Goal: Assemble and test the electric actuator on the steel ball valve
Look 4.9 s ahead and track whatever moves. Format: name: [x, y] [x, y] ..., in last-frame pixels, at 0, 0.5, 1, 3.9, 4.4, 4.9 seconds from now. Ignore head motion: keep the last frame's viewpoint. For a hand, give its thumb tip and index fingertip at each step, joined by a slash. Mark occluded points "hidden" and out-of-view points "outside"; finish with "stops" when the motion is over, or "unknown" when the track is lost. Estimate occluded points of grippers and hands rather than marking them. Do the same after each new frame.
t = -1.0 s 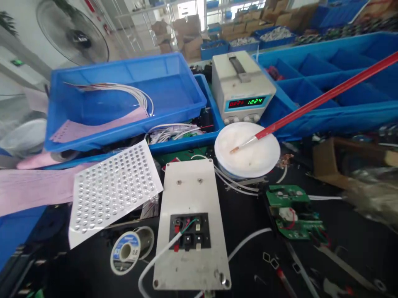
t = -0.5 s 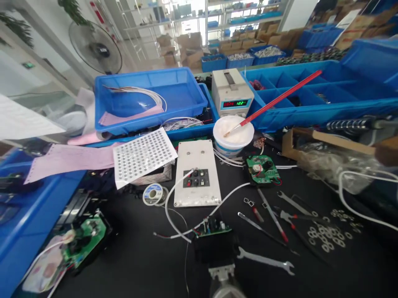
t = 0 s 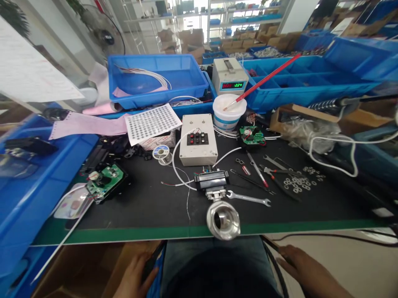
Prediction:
silver open-end wrench: [249, 199] [249, 199] [249, 199] hidden [237, 191] [238, 193]
left hand: [159, 271]/[155, 259] [196, 186]/[191, 175] [199, 187]/[193, 175] [266, 241]/[262, 242] [265, 234]/[256, 233] [261, 231]/[253, 232]
right hand: [277, 261]/[282, 262] [229, 184]/[227, 177] [224, 184]/[221, 175] [235, 189]/[248, 195] [233, 192]/[247, 192] [236, 193]/[242, 197]

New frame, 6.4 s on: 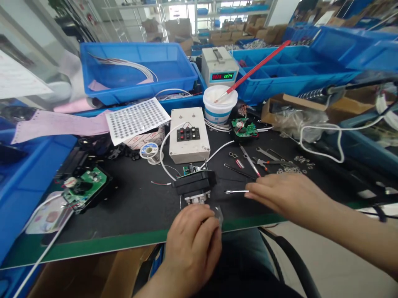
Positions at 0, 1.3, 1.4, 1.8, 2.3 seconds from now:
left hand: [216, 226]/[223, 222] [196, 232]/[206, 232] [192, 234]/[202, 234] [199, 231]/[208, 230] [188, 236]/[197, 236]

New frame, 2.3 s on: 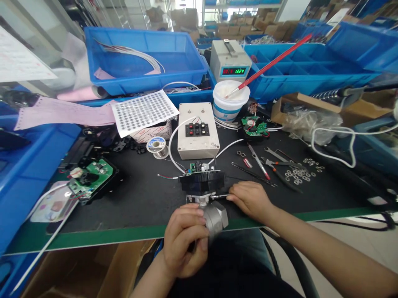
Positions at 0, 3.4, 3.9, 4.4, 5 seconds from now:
steel ball valve with black electric actuator: [204, 199] [218, 190] stops
silver open-end wrench: [230, 195] [267, 182] hidden hidden [253, 193]
left hand: [197, 234]/[208, 235] [236, 241]/[238, 223] [253, 225]/[252, 222] [251, 227]/[248, 229] [250, 225]/[244, 227]
right hand: [230, 196]/[233, 199] [272, 188]/[261, 186] unknown

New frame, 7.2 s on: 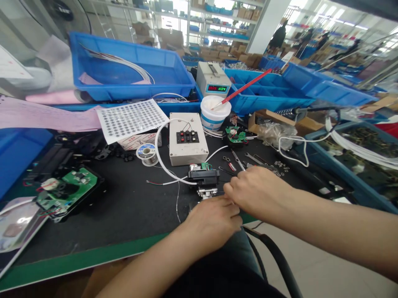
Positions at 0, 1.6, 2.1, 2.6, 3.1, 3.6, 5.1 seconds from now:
silver open-end wrench: hidden [237, 175] [237, 188] [234, 187] [232, 187] [222, 193] [228, 191]
right hand: [238, 190]/[240, 198] [237, 182]/[231, 179] [237, 184]/[249, 194] [217, 187]/[227, 194] [227, 190]/[232, 195] [220, 189]/[227, 199] [220, 189]/[234, 193]

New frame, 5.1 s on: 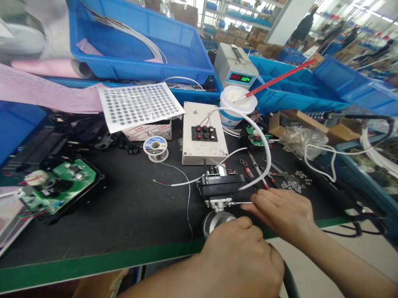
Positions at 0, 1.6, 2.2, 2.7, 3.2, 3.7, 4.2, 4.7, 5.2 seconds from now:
steel ball valve with black electric actuator: [219, 201] [219, 198] [218, 200] [219, 198] [215, 203] [239, 247] [242, 209] [232, 222] [230, 206]
silver open-end wrench: [250, 203] hidden [252, 200] [249, 201] [264, 202] stops
left hand: [277, 258]/[264, 263] [268, 250]/[265, 252] [275, 256]/[264, 259] [268, 247]/[262, 255] [228, 226]/[234, 228] [216, 260]/[220, 269] [230, 258]/[198, 192] [234, 253]/[208, 179] [232, 213]/[204, 156]

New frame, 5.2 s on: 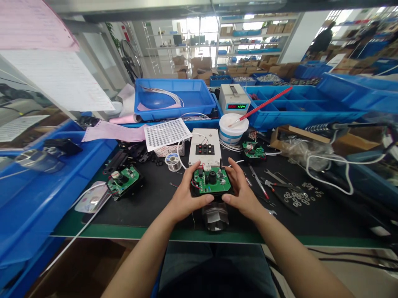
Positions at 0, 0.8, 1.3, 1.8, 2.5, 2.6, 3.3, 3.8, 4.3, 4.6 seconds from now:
steel ball valve with black electric actuator: [213, 194] [211, 198] [210, 196] [209, 197] [209, 200] [209, 202] [206, 203] [208, 203] [209, 196] [207, 201]
left hand: [211, 195]/[199, 162] [211, 196]/[200, 169] [214, 171]/[206, 171] [211, 170]/[205, 173] [210, 184]/[205, 164] [211, 201]/[199, 161] [208, 213]/[196, 172] [211, 210]/[199, 170] [207, 182]/[199, 163] [203, 181]/[202, 177]
right hand: [221, 195]/[227, 158] [221, 194]/[223, 161] [216, 183]/[219, 158] [214, 182]/[218, 158] [214, 193]/[220, 163] [219, 198]/[221, 164] [199, 133]/[200, 128] [208, 127]/[208, 124] [215, 186]/[219, 163] [213, 195]/[219, 166]

